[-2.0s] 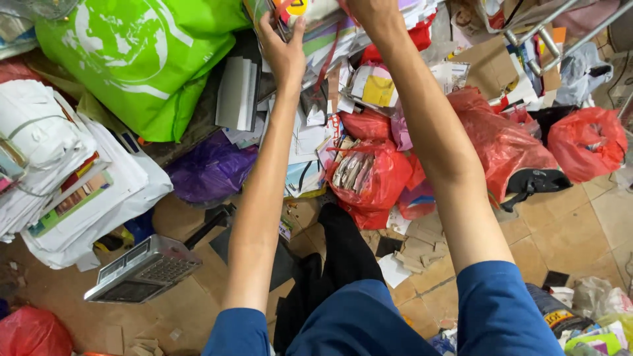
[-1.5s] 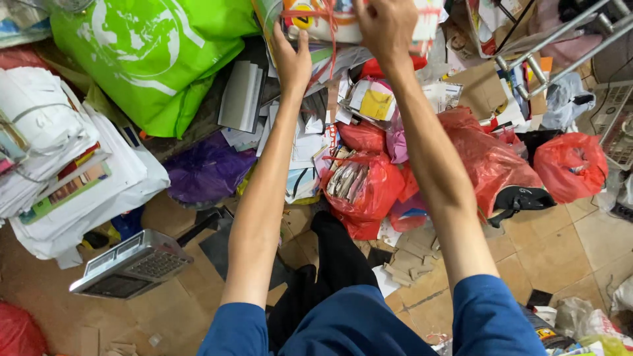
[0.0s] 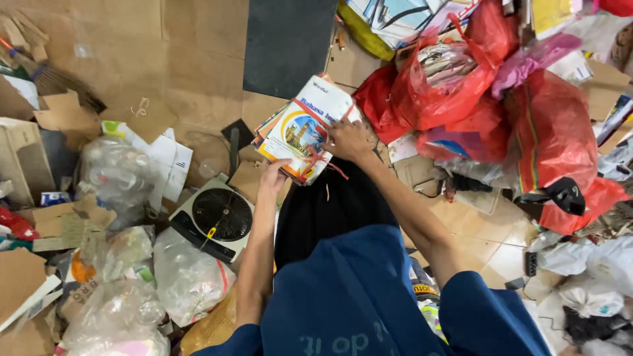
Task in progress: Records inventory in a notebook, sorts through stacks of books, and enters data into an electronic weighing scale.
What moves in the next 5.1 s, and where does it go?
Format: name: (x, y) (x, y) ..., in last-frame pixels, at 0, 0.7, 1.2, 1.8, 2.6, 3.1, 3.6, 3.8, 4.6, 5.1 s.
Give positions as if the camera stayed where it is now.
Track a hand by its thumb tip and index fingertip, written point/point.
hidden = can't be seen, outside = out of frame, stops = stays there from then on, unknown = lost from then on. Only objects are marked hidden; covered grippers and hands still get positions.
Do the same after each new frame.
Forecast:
bundle of books tied with red string: (306, 130) (298, 54) (327, 67) (309, 65) stops
left hand: (290, 161)/(285, 149) (288, 92)/(282, 90) (292, 130)/(286, 123) (321, 66)/(317, 55) outside outside outside outside outside outside
right hand: (322, 147)/(332, 139) (302, 47)/(303, 44) (340, 89)/(342, 78) (400, 102)/(413, 83) outside outside outside outside outside outside

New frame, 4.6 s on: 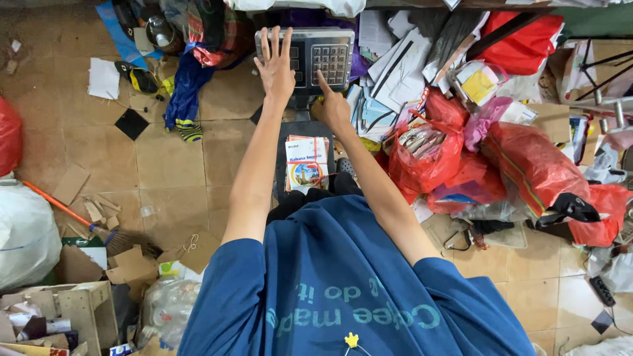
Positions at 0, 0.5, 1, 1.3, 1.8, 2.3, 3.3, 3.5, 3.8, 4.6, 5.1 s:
right hand: (321, 101)/(321, 67) (324, 95)/(329, 55) (320, 96)/(318, 62) (318, 99)/(317, 65) (320, 96)/(327, 61) (317, 99)/(324, 61) (317, 99)/(321, 63) (315, 103)/(316, 68) (315, 96)/(322, 61) (313, 96)/(314, 58) (313, 93)/(319, 51)

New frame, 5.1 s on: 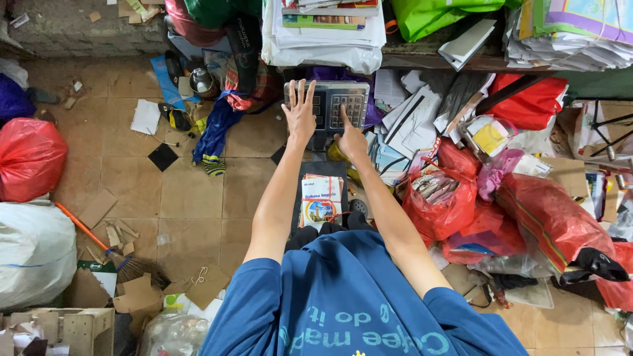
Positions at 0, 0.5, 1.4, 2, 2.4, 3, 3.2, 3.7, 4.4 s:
left hand: (309, 114)/(314, 80) (310, 113)/(315, 79) (312, 114)/(316, 80) (314, 114)/(317, 79) (314, 115)/(315, 80) (325, 133)/(333, 108) (328, 138)/(334, 110) (327, 145)/(335, 113) (312, 143)/(315, 123)
right hand: (337, 136)/(345, 101) (339, 132)/(348, 96) (342, 133)/(348, 99) (344, 142)/(349, 107) (342, 148)/(348, 111) (343, 146)/(345, 113) (348, 144)/(344, 113) (343, 146)/(342, 115) (344, 148)/(349, 114)

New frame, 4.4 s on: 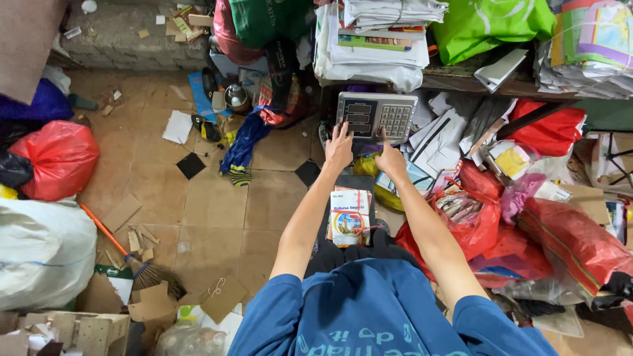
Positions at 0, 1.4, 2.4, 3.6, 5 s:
left hand: (347, 151)/(352, 132) (340, 109)/(356, 80) (344, 116)/(356, 85) (343, 116)/(355, 86) (350, 119)/(361, 85)
right hand: (378, 157)/(385, 125) (379, 144)/(386, 112) (375, 147)/(379, 118) (374, 139)/(386, 108) (389, 144)/(398, 111)

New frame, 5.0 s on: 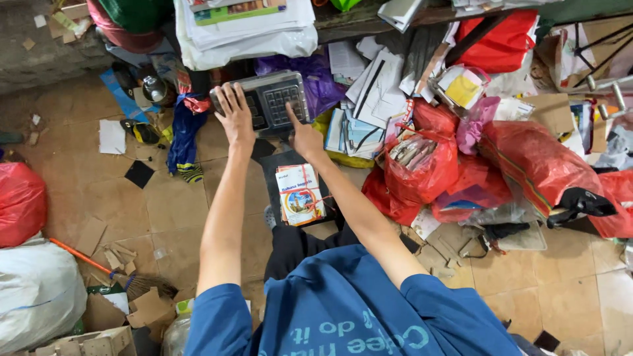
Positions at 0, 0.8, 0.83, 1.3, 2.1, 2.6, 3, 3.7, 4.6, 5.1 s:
left hand: (243, 119)/(236, 81) (292, 94)/(269, 56) (291, 95)/(269, 56) (285, 96)/(259, 63) (281, 104)/(254, 64) (276, 97)/(251, 64) (276, 92)/(252, 64) (276, 98)/(252, 66) (260, 110)/(256, 72) (258, 108)/(259, 72)
right hand: (293, 137)/(289, 99) (301, 131)/(308, 94) (302, 129)/(308, 91) (300, 128)/(295, 92) (290, 127)/(291, 91) (289, 124)/(288, 88) (291, 124)/(285, 90) (290, 130)/(292, 97) stops

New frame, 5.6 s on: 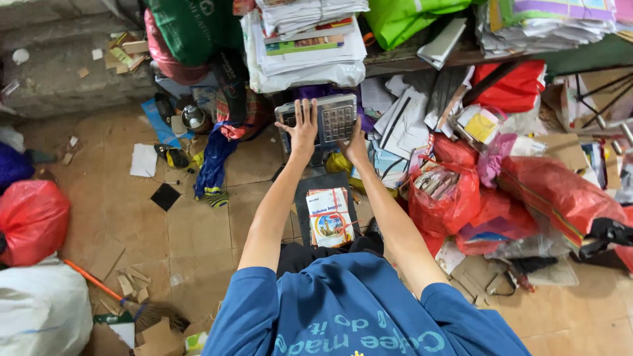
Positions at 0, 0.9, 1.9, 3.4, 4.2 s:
right hand: (337, 140)/(363, 114) (337, 131)/(356, 123) (342, 125)/(350, 120) (351, 125)/(354, 126) (347, 129)/(353, 127)

